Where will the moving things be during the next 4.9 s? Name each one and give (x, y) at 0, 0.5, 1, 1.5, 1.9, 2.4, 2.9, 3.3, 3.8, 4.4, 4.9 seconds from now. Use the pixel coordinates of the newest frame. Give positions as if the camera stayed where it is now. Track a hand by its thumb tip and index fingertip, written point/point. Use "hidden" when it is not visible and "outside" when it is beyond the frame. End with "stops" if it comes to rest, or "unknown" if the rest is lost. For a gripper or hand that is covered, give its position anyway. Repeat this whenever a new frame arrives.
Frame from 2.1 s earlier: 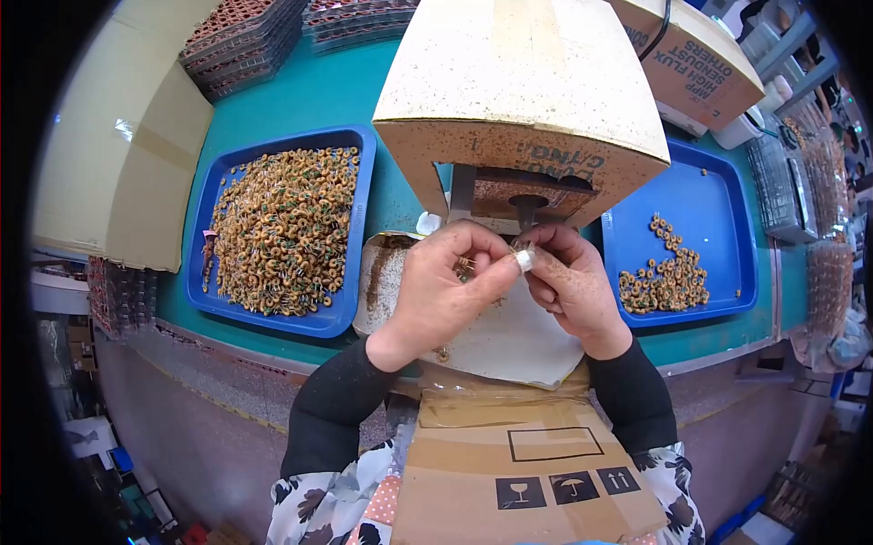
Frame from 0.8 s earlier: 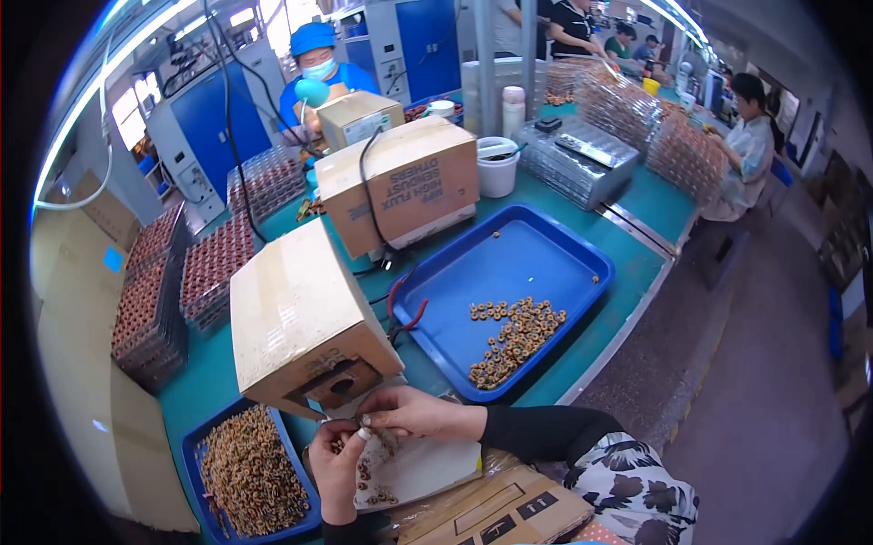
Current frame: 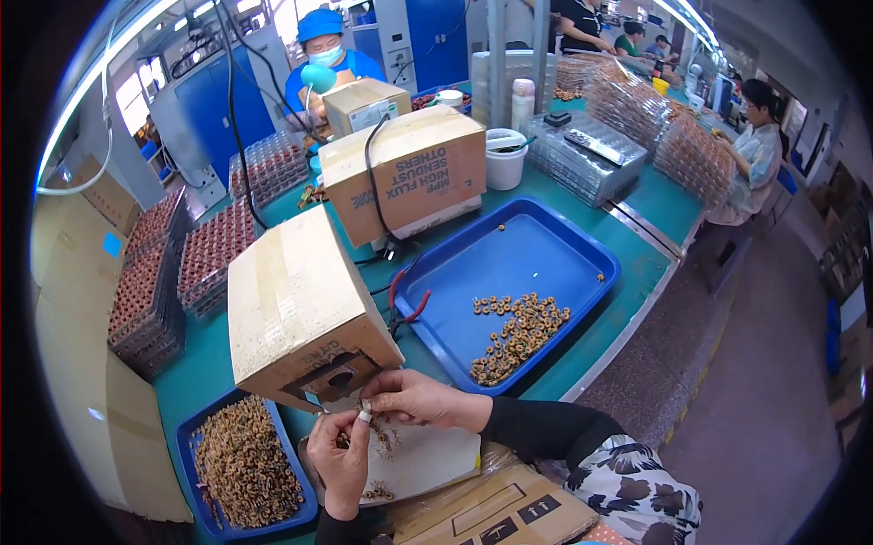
left hand: (363, 419)/(357, 418) (371, 413)/(365, 406) (368, 413)/(360, 407) (363, 409)/(358, 405) (365, 415)/(359, 410) (360, 411)/(355, 409) (366, 414)/(358, 412) (286, 440)/(281, 441) (236, 448)/(220, 437) (358, 427)/(351, 425) (355, 428)/(352, 425)
right hand: (369, 401)/(363, 399) (379, 392)/(375, 388) (379, 393)/(375, 385) (376, 389)/(374, 384) (376, 394)/(373, 390) (376, 391)/(373, 386) (375, 393)/(373, 389) (386, 435)/(380, 428) (386, 437)/(378, 426) (361, 413)/(358, 411) (365, 414)/(358, 410)

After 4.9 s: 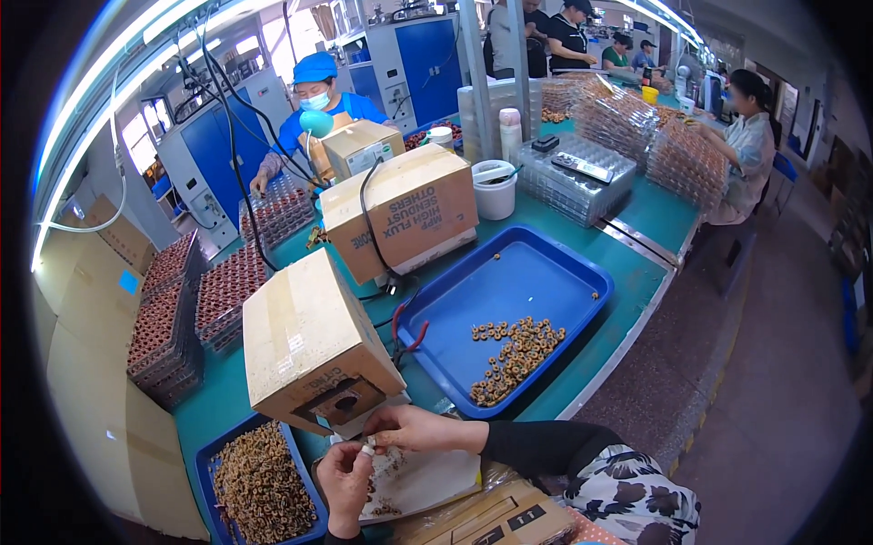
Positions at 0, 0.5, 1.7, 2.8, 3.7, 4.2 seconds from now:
small copper-wound ring coil: (366, 441) (370, 443) (373, 446) (375, 445) (378, 422) (373, 418)
left hand: (365, 451)/(362, 448) (371, 453)/(366, 452) (374, 458)/(366, 455) (374, 454)/(368, 448) (376, 436)/(369, 430) (368, 431)/(364, 429)
right hand: (373, 438)/(367, 435) (377, 443)/(370, 437) (381, 445)/(372, 441) (380, 441)/(373, 435) (385, 416)/(383, 412) (384, 416)/(381, 410)

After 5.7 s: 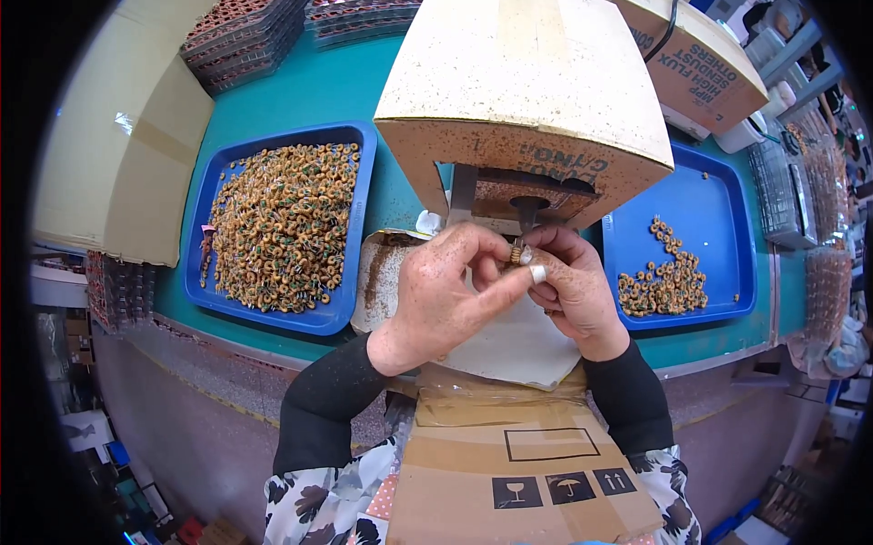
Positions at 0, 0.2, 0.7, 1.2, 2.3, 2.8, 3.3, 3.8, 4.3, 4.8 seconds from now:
small copper-wound ring coil: hidden hidden hidden hidden (483, 254) (514, 256) (526, 247) (528, 238) (521, 248) (524, 240)
handful of copper-wound ring coils: hidden (542, 274) (522, 282) (502, 285) hidden hidden hidden hidden hidden (555, 282)
left hand: (516, 265)/(501, 259) (496, 263)/(496, 260) (509, 319)/(524, 306) (473, 260)/(466, 251) (473, 270)/(470, 257) (503, 274)/(502, 259) (516, 270)/(515, 255) (515, 258)/(513, 247) (511, 268)/(508, 258) (510, 260)/(506, 251)
right hand: (530, 251)/(525, 240) (534, 239)/(516, 235) (523, 238)/(496, 241) (495, 246)/(478, 250) (496, 260)/(491, 249) (524, 259)/(525, 243) (535, 246)/(529, 239) (537, 240)/(531, 231) (532, 247)/(527, 239) (532, 243)/(528, 232)

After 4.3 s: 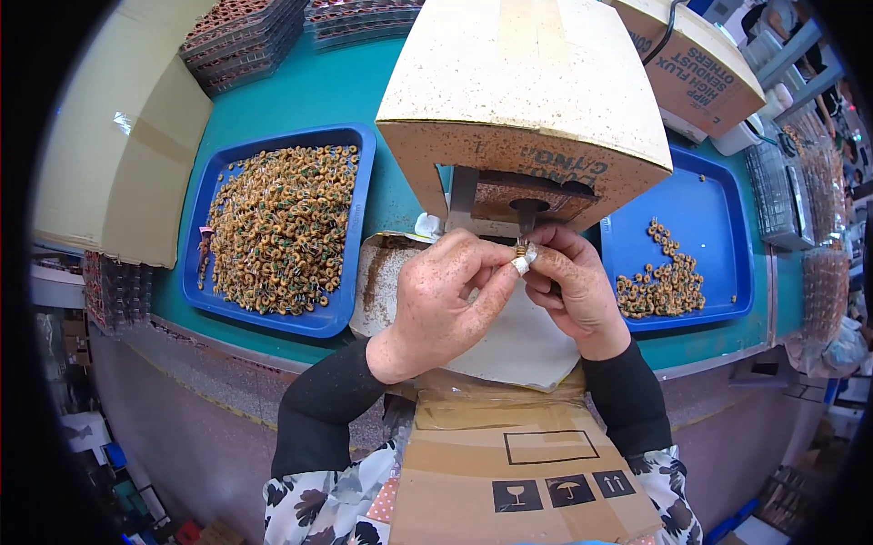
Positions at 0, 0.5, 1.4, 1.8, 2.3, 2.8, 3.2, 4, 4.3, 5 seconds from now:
small copper-wound ring coil: hidden hidden hidden hidden (503, 260) (518, 257) (527, 248) (526, 242) (521, 247) (524, 239)
left hand: (511, 272)/(508, 261) (510, 263)/(506, 255) (484, 257)/(489, 254) (500, 282)/(509, 258) (492, 272)/(481, 262) (503, 278)/(501, 261) (514, 271)/(514, 255) (512, 263)/(511, 253) (509, 269)/(507, 256) (509, 259)/(503, 250)
right hand: (532, 250)/(526, 243) (532, 246)/(528, 235) (531, 249)/(511, 244) (538, 235)/(504, 238) (519, 255)/(505, 244) (529, 256)/(520, 241) unknown

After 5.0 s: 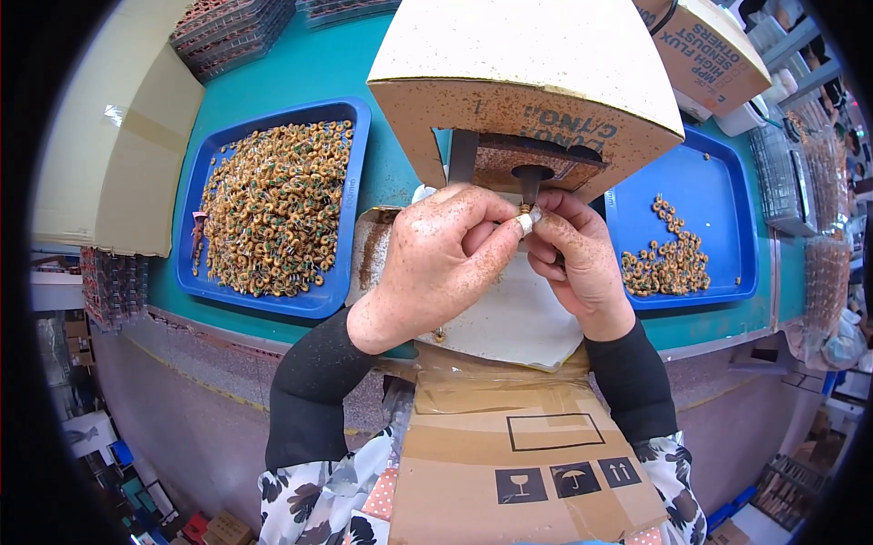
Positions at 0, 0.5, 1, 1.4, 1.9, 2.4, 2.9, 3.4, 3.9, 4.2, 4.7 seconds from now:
small copper-wound ring coil: hidden hidden hidden hidden (518, 228) (520, 228) (529, 219) (531, 212) (528, 217) (527, 211) (527, 221)
left hand: (511, 231)/(505, 222) (515, 241)/(504, 230) (498, 245)/(500, 231) (507, 258)/(516, 241) (504, 250)/(495, 233) (505, 251)/(506, 233) (517, 242)/(518, 224) (520, 235)/(519, 219) (514, 241)/(513, 226) (515, 234)/(510, 225) (517, 243)/(506, 233)

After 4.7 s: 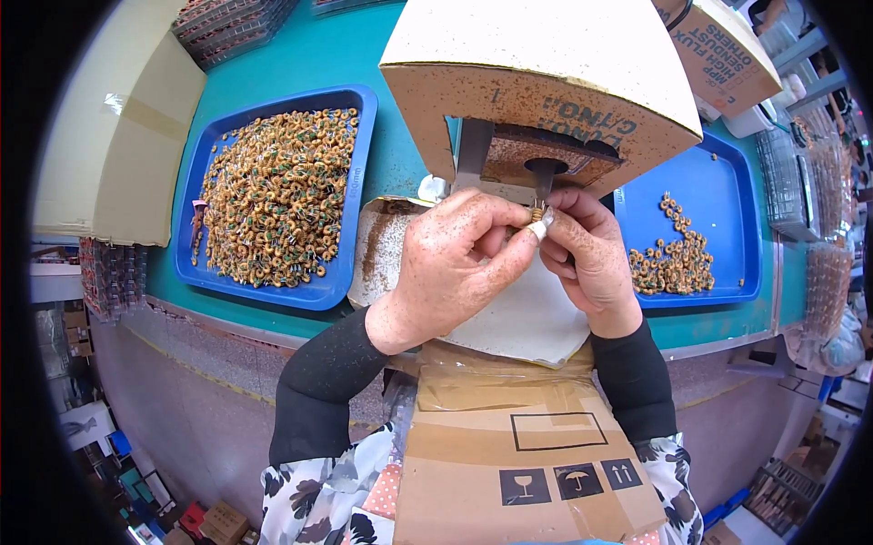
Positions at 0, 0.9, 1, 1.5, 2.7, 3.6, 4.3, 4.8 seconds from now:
small copper-wound ring coil: hidden hidden hidden (521, 241) (530, 223) (544, 207) (538, 213) (540, 205)
left hand: (527, 238)/(517, 227) (525, 263)/(529, 236) (517, 271)/(519, 247) (508, 243)/(500, 240) (513, 244)/(514, 226) (532, 229)/(532, 214) (525, 236)/(525, 224) (532, 227)/(528, 217)
right hand: (548, 215)/(544, 202) (544, 208)/(502, 205) (537, 217)/(498, 215) (525, 240)/(502, 222) (545, 221)/(539, 209) (554, 207)/(545, 195) stops

